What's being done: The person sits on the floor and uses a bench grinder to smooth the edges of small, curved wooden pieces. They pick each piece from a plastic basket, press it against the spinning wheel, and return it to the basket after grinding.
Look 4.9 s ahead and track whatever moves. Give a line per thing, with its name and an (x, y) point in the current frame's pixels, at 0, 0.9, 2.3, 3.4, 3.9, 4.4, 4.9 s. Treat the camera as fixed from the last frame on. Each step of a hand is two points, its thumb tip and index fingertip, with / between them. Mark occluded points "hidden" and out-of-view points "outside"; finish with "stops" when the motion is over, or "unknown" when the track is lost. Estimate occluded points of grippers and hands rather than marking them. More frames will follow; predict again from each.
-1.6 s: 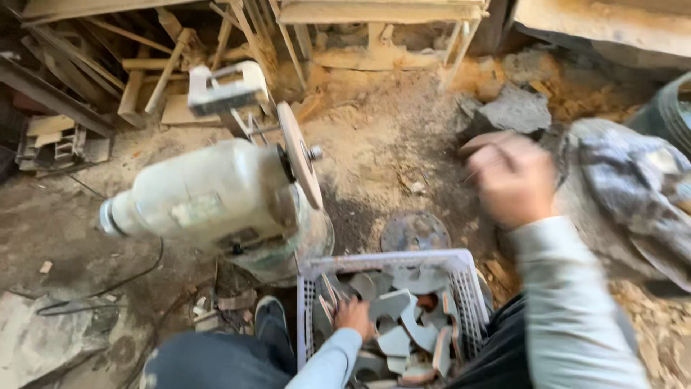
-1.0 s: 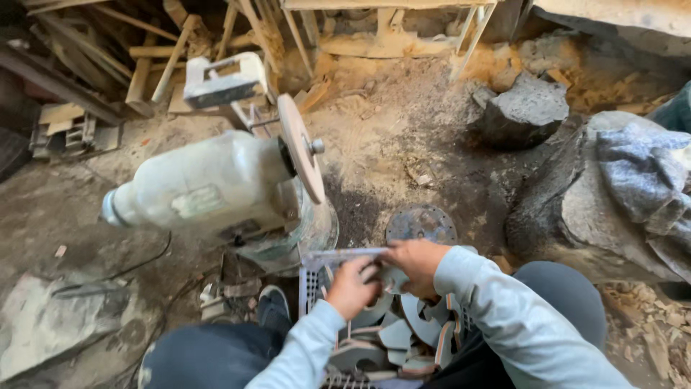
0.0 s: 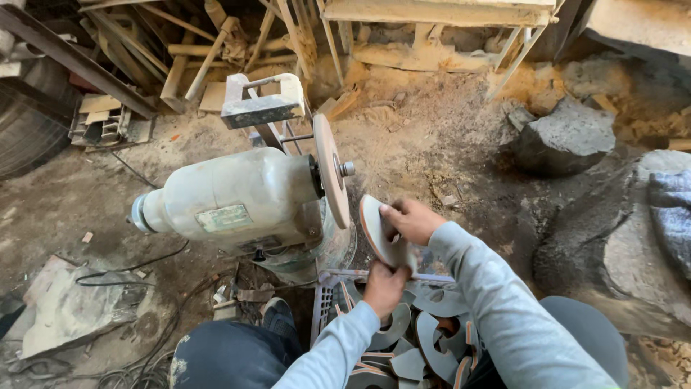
curved gray wooden piece with orange-striped edge: (381, 234) (400, 191) (370, 202) (362, 200) (360, 197) (389, 231) (382, 219)
left hand: (408, 266)/(414, 260) (428, 188)/(446, 178) (411, 231)/(415, 226) (377, 233)/(389, 234) (374, 231)/(386, 229) (411, 265)/(408, 270) (420, 242)/(422, 244)
right hand: (380, 207)/(383, 217) (369, 194)/(375, 191) (364, 194)/(375, 189) (363, 186)/(371, 187) (361, 184)/(369, 186) (389, 222)/(384, 215) (375, 198)/(376, 197)

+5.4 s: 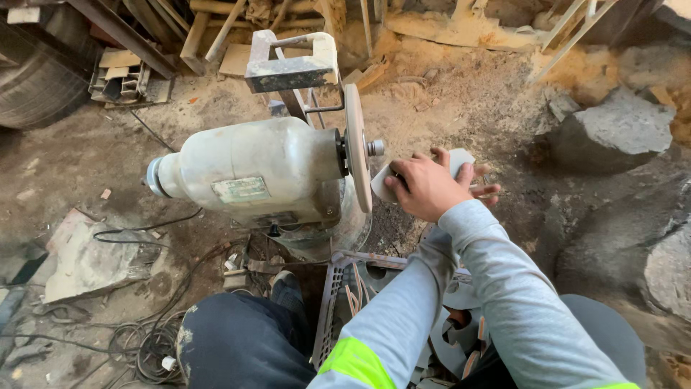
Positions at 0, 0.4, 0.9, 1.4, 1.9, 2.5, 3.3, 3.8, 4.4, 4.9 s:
curved gray wooden piece with orange-striped edge: (419, 176) (418, 179) (391, 193) (385, 186) (384, 178) (387, 194) (470, 263) (456, 246) (425, 176) (421, 173)
left hand: (463, 166)/(484, 166) (466, 176)/(484, 174) (439, 230)/(447, 229) (405, 230)/(416, 233) (395, 219)/(407, 217) (420, 236)/(432, 234) (502, 311)/(490, 273) (500, 286)/(479, 247) (475, 173)/(480, 160) (469, 167)/(475, 156)
right hand: (392, 184)/(396, 176) (392, 184)/(396, 178) (389, 182)/(403, 179) (387, 174)/(399, 171) (386, 163)/(397, 160) (386, 184)/(396, 175) (461, 253)/(455, 260) (451, 236)/(440, 237) (403, 184)/(408, 170) (397, 183)/(403, 172)

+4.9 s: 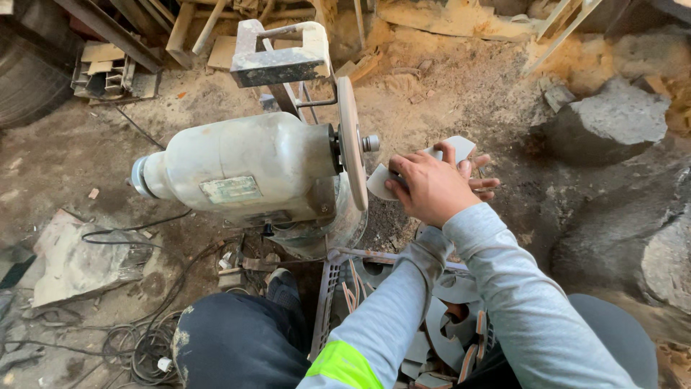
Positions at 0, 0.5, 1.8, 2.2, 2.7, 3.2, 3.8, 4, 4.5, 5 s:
curved gray wooden piece with orange-striped edge: (416, 173) (384, 183) (380, 188) (413, 277) (415, 290) (428, 225) (410, 202) (408, 203) (417, 226) (416, 220)
left hand: (464, 165)/(471, 153) (437, 219)/(446, 215) (403, 231)/(419, 236) (453, 310)/(457, 292) (427, 309)/(433, 288) (445, 235)/(455, 237) (424, 205)/(432, 204) (423, 204)/(430, 201) (436, 237)/(435, 235) (429, 260)/(432, 267)
right hand: (391, 185)/(397, 172) (387, 185)/(398, 172) (381, 182)/(393, 169) (436, 291)/(428, 267) (428, 308)/(395, 274) (397, 205)/(398, 192) (381, 169)/(386, 164) (381, 168)/(385, 164) (391, 195)/(390, 191) (396, 186)/(393, 187)

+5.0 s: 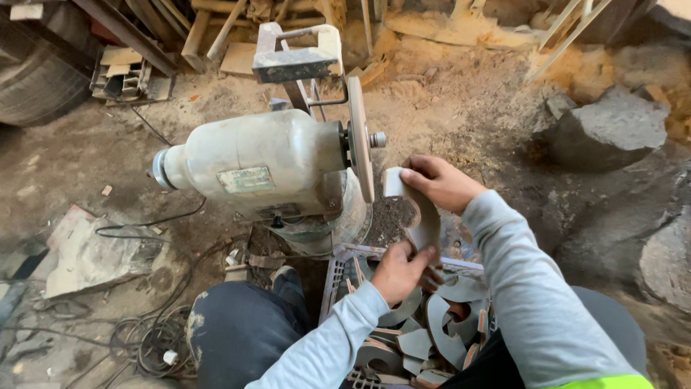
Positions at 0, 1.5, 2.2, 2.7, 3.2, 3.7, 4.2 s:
curved gray wooden piece with orange-striped edge: (421, 211) (411, 243) (418, 204) (415, 195) (414, 248) (399, 284) (419, 239)
left hand: (433, 249)/(436, 257) (400, 277)/(394, 261) (440, 242)/(447, 244) (437, 228)/(444, 231) (420, 281)/(410, 280) (363, 316)/(356, 288) (421, 294)/(415, 292)
right hand: (404, 176)/(400, 179) (433, 224)/(412, 218) (390, 169)/(396, 172) (385, 160)/(391, 162) (415, 224)/(407, 216) (455, 279)/(419, 259) (420, 202)/(414, 202)

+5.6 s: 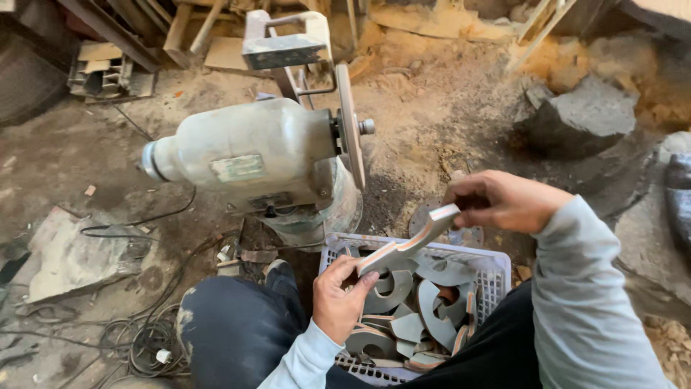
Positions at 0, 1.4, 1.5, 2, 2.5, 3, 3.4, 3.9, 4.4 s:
curved gray wooden piece with orange-striped edge: (408, 244) (380, 255) (379, 254) (379, 248) (406, 228) (386, 197) (383, 185) (381, 175) (402, 250)
left hand: (374, 278)/(369, 269) (367, 278)/(371, 273) (366, 277)/(369, 269) (369, 274)/(370, 265) (417, 253)/(426, 252) (396, 216)/(406, 219) (393, 203)/(403, 204) (390, 192)/(400, 192) (406, 274)/(404, 275)
right hand: (456, 226)/(448, 217) (419, 254)/(413, 240) (417, 251)/(412, 241) (415, 236)/(412, 227) (397, 181)/(400, 183) (375, 161)/(379, 165) (373, 149)/(376, 153) (371, 138)/(375, 140) (390, 212)/(387, 205)

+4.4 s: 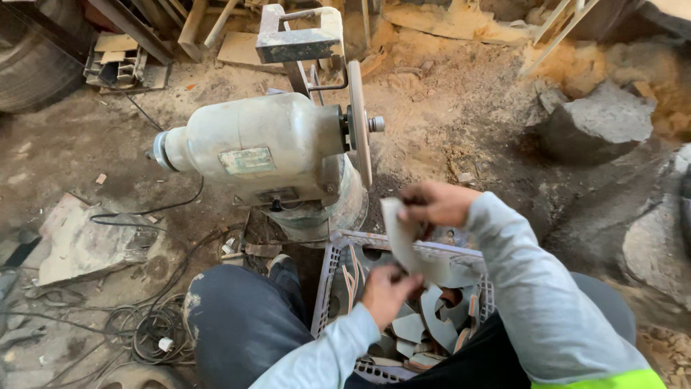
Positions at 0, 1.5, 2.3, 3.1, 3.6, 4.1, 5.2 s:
curved gray wooden piece with orange-striped edge: (411, 252) (400, 284) (427, 263) (409, 172) (407, 173) (406, 168) (410, 184)
left hand: (415, 276)/(413, 277) (388, 298)/(407, 306) (418, 299)/(434, 292) (458, 191)/(458, 189) (458, 189)/(459, 190) (460, 185)/(462, 186) (419, 213)/(425, 215)
right hand: (401, 213)/(398, 206) (414, 263)/(410, 245) (426, 249)/(419, 237) (400, 159)/(399, 153) (398, 158)/(397, 152) (397, 156)/(397, 150) (395, 151)/(399, 154)

